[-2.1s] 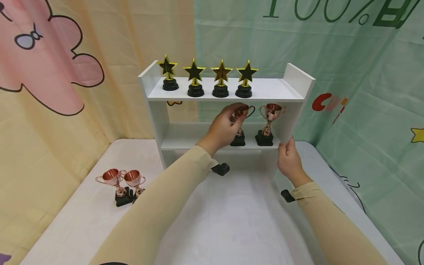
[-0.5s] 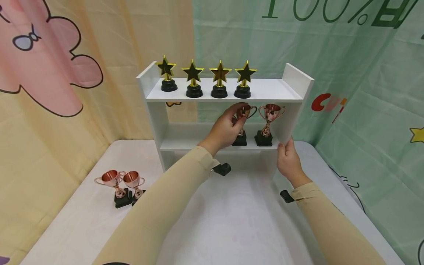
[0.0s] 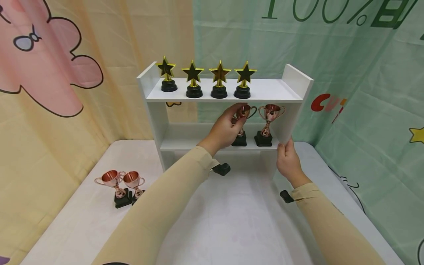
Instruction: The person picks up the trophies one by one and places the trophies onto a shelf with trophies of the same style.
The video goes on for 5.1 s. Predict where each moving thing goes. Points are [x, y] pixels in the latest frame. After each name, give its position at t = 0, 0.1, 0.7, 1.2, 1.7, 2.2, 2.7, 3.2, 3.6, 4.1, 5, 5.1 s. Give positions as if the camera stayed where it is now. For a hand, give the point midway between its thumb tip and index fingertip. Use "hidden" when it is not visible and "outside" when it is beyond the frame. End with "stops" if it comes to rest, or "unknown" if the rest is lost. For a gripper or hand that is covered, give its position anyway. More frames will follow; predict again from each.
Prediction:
left hand: [246, 111] [246, 111] [238, 110] [224, 120] [207, 138] [183, 154] [156, 169] [149, 177] [147, 179] [145, 182] [141, 183] [141, 183]

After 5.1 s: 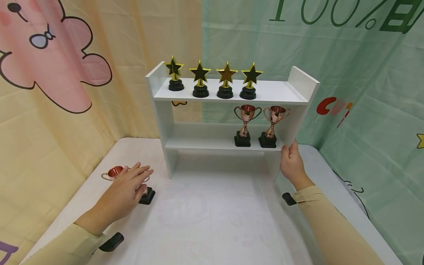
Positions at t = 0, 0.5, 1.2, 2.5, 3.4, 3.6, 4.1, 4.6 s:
copper cup trophy with black base: [142, 187] [142, 187] [142, 187] [142, 186] [143, 187] [143, 187] [146, 187] [161, 181]
left hand: [147, 180] [146, 179] [144, 177] [144, 177] [147, 179] [146, 179] [149, 177] [161, 170]

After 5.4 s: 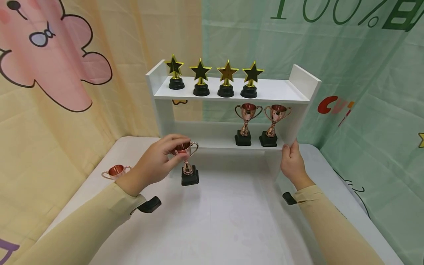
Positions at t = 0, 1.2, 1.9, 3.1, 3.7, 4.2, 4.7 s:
copper cup trophy with black base: [186, 163] [206, 142] [211, 134] [215, 128] [217, 126] stops
left hand: [187, 150] [208, 127] [215, 118] [220, 113] [221, 110] stops

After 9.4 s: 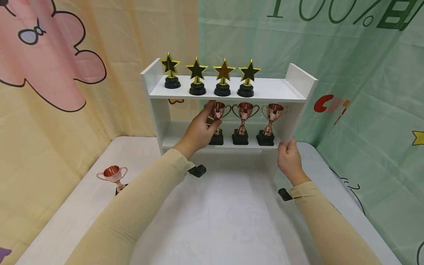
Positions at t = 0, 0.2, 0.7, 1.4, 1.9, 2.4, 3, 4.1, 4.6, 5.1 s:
left hand: [218, 107] [217, 107] [217, 107] [207, 109] [197, 121] [184, 139] [154, 154] [120, 161] [116, 162] [118, 166]

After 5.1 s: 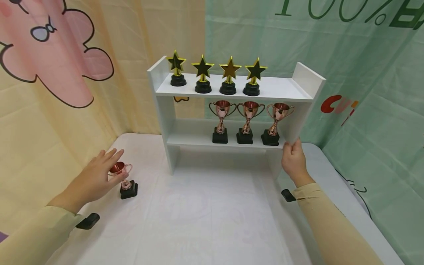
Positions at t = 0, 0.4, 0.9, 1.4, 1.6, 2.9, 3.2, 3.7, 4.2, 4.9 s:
copper cup trophy with black base: [124, 180] [124, 180] [124, 180] [126, 179] [126, 179] [139, 176] [148, 173] [162, 166] [175, 159] [184, 146]
left hand: [124, 162] [123, 166] [123, 169] [122, 168] [121, 170] [134, 166] [142, 163] [156, 156] [169, 149] [180, 135]

